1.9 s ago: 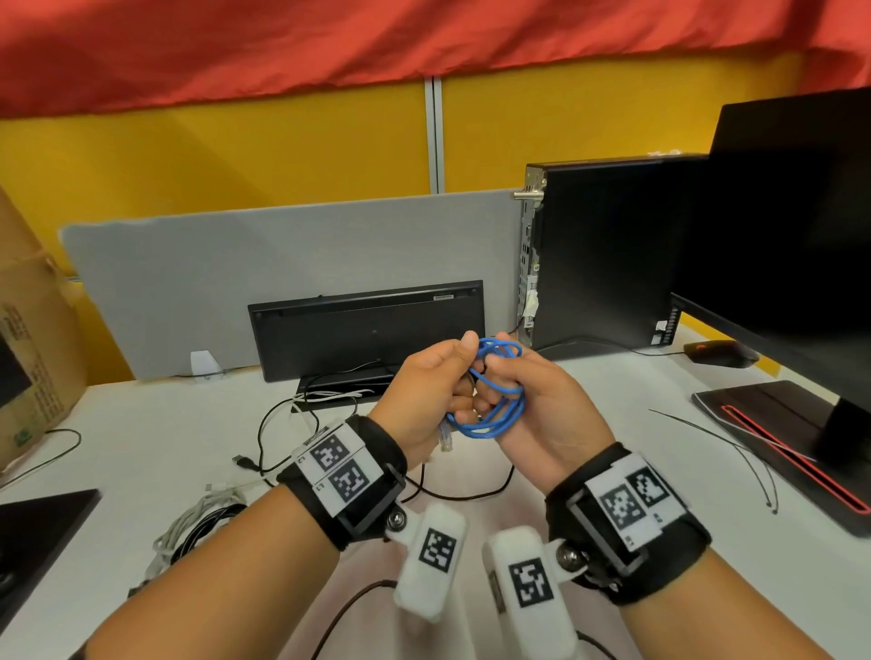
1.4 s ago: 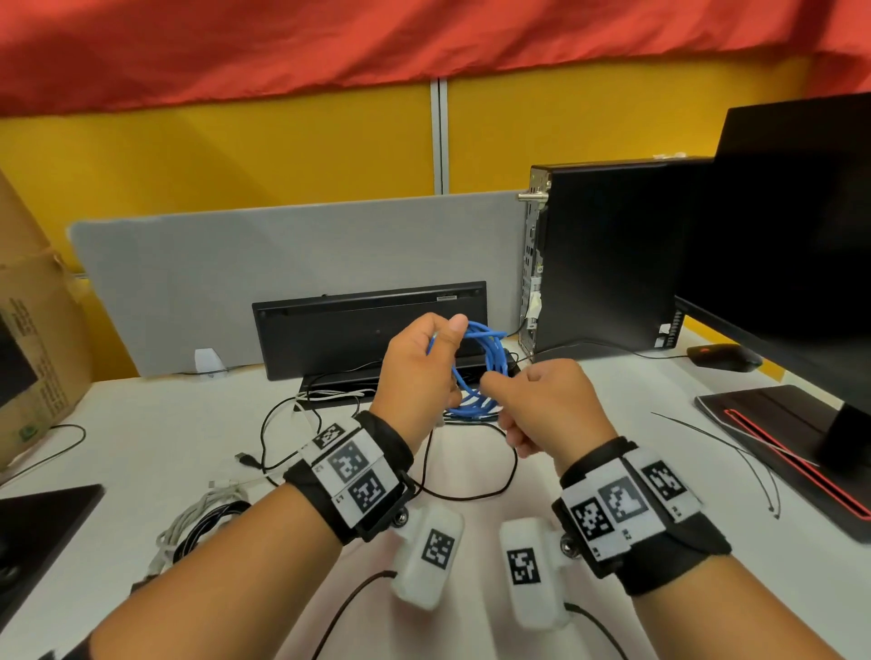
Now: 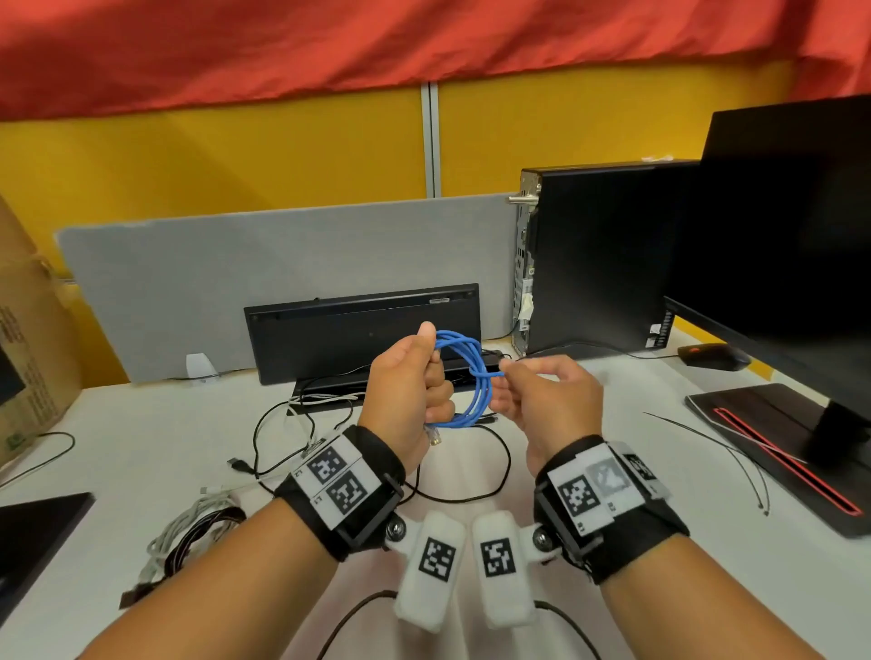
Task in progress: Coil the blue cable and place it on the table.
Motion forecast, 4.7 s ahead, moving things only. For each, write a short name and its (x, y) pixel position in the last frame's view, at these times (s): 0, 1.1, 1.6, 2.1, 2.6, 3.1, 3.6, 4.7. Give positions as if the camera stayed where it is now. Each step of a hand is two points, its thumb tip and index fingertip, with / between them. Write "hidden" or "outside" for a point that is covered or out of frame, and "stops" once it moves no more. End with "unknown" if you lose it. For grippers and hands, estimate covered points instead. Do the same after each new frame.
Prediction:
blue ethernet cable: (463, 378) (463, 375) (463, 393) (472, 412) (447, 396) (456, 400) (461, 395) (456, 391)
left hand: (428, 326)/(433, 357) (418, 329)/(439, 360) (437, 355)/(459, 384) (467, 347)/(473, 370) (456, 343)/(452, 364) (438, 341)/(443, 366) (441, 343)/(463, 366) (425, 353)/(441, 374)
right hand: (507, 361)/(510, 364) (468, 376)/(465, 351) (468, 398)/(462, 347) (463, 394)/(459, 332) (493, 366)/(488, 371) (484, 369)/(463, 377) (470, 375)/(456, 354) (480, 380)/(496, 397)

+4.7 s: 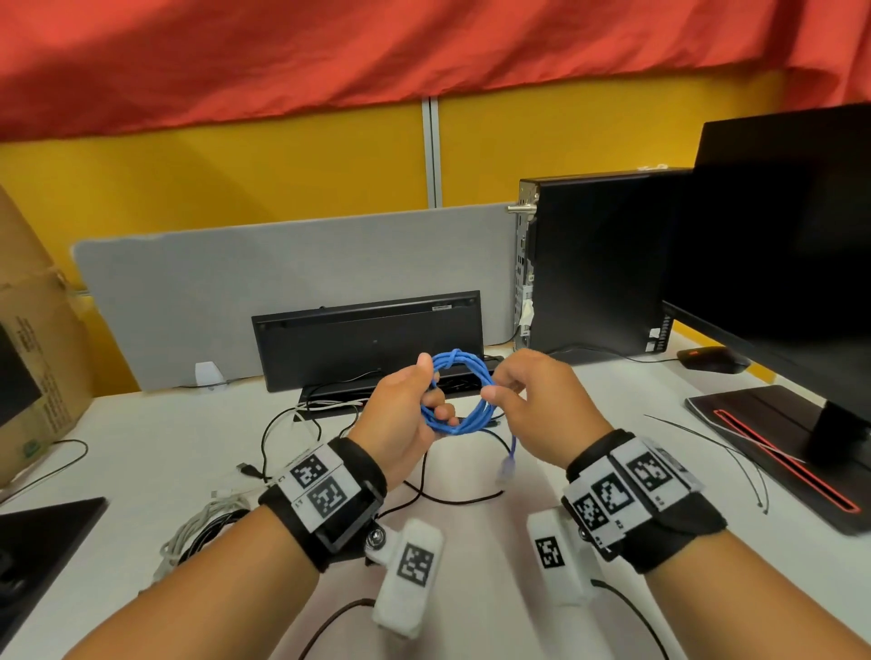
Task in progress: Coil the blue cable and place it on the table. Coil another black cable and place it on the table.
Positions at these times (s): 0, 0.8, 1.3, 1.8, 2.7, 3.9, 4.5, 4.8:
blue ethernet cable: (459, 393) (453, 392) (456, 429) (456, 409) (413, 403) (222, 548) (258, 550) (271, 541)
black USB cable: hidden hidden hidden hidden hidden (418, 439) (395, 422) (376, 360)
left hand: (429, 357)/(444, 377) (434, 349)/(443, 371) (455, 381)/(452, 406) (458, 357)/(449, 386) (394, 367)/(409, 381) (245, 498)/(241, 502) (268, 511)/(256, 506) (323, 389)/(309, 370)
right hand: (482, 383)/(498, 399) (477, 389)/(488, 395) (499, 365)/(500, 373) (461, 399)/(449, 405) (454, 382)/(452, 383) (327, 568)/(334, 538) (399, 396)/(402, 409) (393, 339)/(391, 347)

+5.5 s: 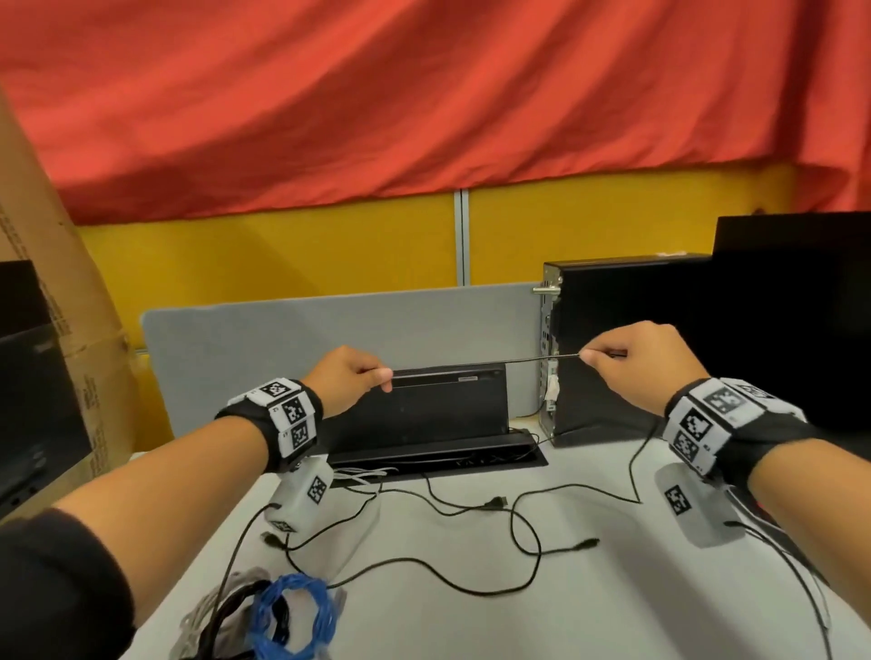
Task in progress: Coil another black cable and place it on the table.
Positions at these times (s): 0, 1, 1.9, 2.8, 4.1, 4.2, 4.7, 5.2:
black USB cable: (497, 362) (480, 374) (501, 379) (541, 434) (525, 466) (512, 473) (474, 482) (491, 502)
left hand: (390, 369)/(391, 391) (476, 367)/(469, 392) (387, 384)/(383, 409) (427, 430)/(422, 467) (486, 520)/(537, 510) (499, 488)/(548, 481) (473, 439)/(465, 415) (492, 487)/(528, 491)
right hand: (584, 348)/(580, 359) (481, 368)/(477, 377) (618, 366)/(613, 377) (670, 429)/(676, 436) (584, 380)/(578, 411) (571, 415)/(569, 445) (489, 516)/(500, 554) (509, 434)/(522, 458)

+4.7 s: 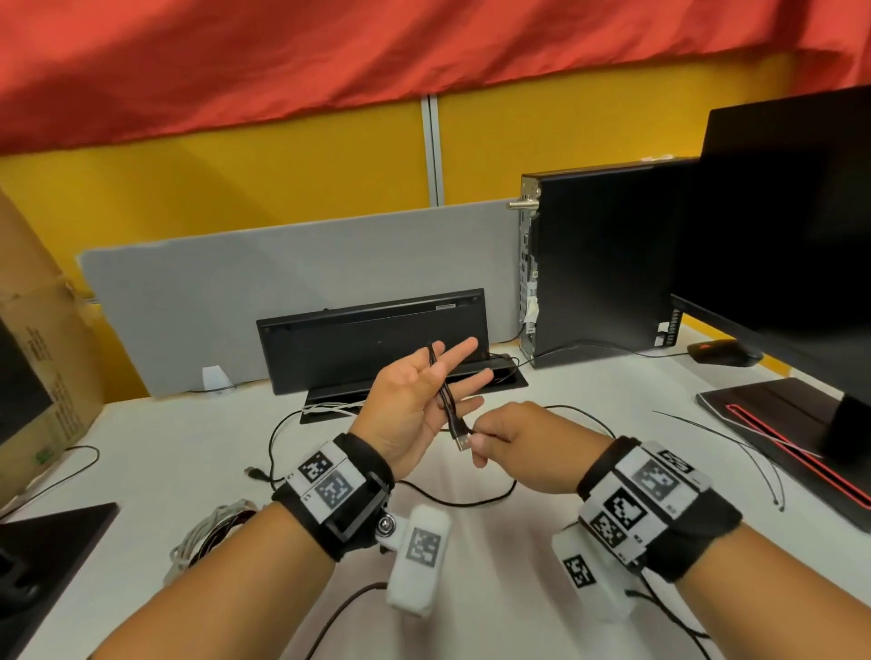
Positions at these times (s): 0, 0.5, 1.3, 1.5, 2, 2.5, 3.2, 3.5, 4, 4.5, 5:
black USB cable: (448, 401) (465, 419) (440, 399) (436, 409) (451, 426) (414, 391) (452, 415) (462, 423) (416, 414) (444, 432) (474, 451)
left hand: (446, 359)/(439, 338) (468, 406)/(505, 407) (429, 347)/(436, 331) (444, 374)/(435, 340) (467, 394)/(504, 396) (403, 337)/(433, 327) (459, 387)/(489, 411) (451, 382)/(491, 385) (417, 359)/(442, 354) (453, 399)/(466, 415) (461, 399)/(490, 443)
right hand: (466, 434)/(478, 468) (483, 352)/(498, 375) (459, 446)/(471, 483) (466, 444)/(486, 468) (482, 362)/(477, 370) (462, 442)/(474, 472) (489, 342)/(487, 354) (497, 357)/(479, 348) (465, 421)/(449, 442) (457, 399)/(460, 405) (466, 376)/(435, 333)

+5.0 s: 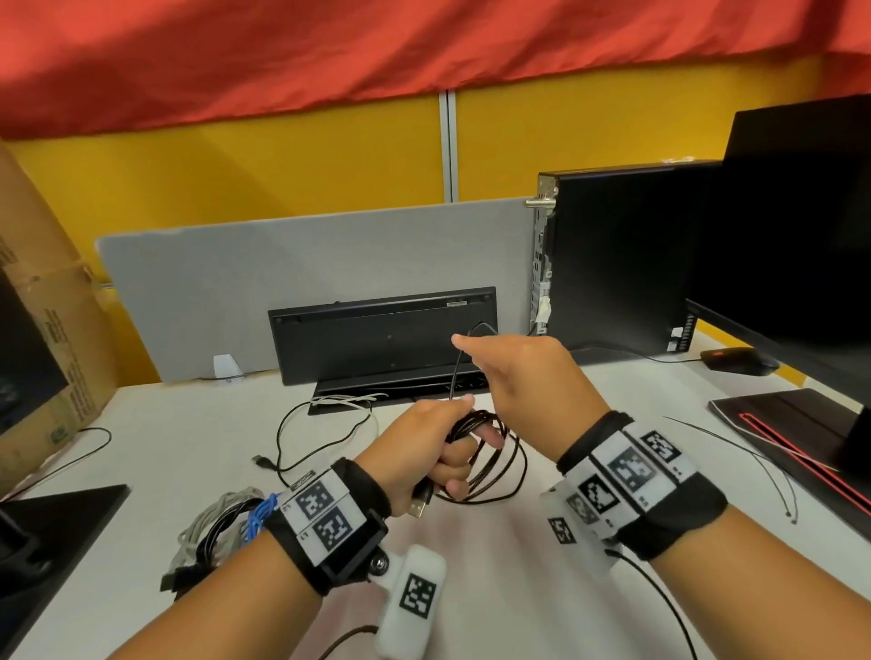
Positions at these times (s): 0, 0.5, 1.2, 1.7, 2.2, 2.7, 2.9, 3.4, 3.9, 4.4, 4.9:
black USB cable: (483, 449) (455, 431) (460, 429) (461, 431) (448, 433) (443, 419) (467, 410) (468, 404) (475, 399) (441, 403) (442, 390)
left hand: (472, 396)/(500, 441) (444, 368)/(485, 417) (447, 386)/(458, 401) (458, 370)/(464, 405) (447, 389)/(437, 419) (421, 379)/(421, 406) (436, 366)/(444, 392) (442, 364)/(450, 393) (446, 362)/(454, 393) (419, 358)/(422, 387) (408, 353)/(421, 374)
right hand: (478, 373)/(448, 329) (455, 419)/(430, 355) (474, 398)/(470, 410) (464, 383)/(458, 377) (509, 376)/(486, 385) (508, 381)/(514, 401) (487, 400)/(494, 427) (464, 400)/(451, 412) (459, 413)/(455, 430) (487, 405)/(492, 436) (516, 398)/(501, 396)

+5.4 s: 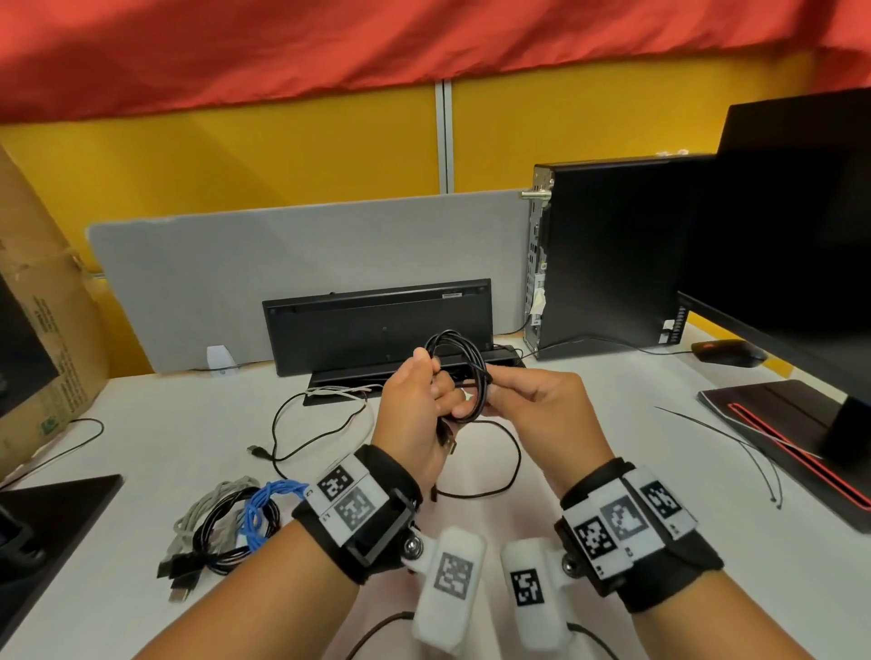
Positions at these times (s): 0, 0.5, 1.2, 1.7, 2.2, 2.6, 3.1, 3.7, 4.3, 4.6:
black USB cable: (459, 374) (469, 380) (468, 369) (469, 407) (483, 406) (482, 403) (473, 396) (462, 388) (457, 392) (438, 378)
left hand: (421, 349)/(439, 366) (436, 351)/(457, 370) (435, 374)/(457, 379) (478, 355)/(481, 386) (481, 355)/(487, 381) (472, 352)/(484, 375) (449, 352)/(475, 354) (427, 357)/(448, 365) (423, 369)/(449, 371) (410, 362)/(438, 359)
right hand: (483, 388)/(463, 370) (475, 384)/(469, 349) (517, 366)/(497, 374) (504, 353)/(481, 364) (506, 380)/(495, 390) (487, 381)/(473, 357) (490, 391)/(477, 370) (491, 395)/(489, 399) (475, 373)/(460, 384) (438, 383)/(443, 368)

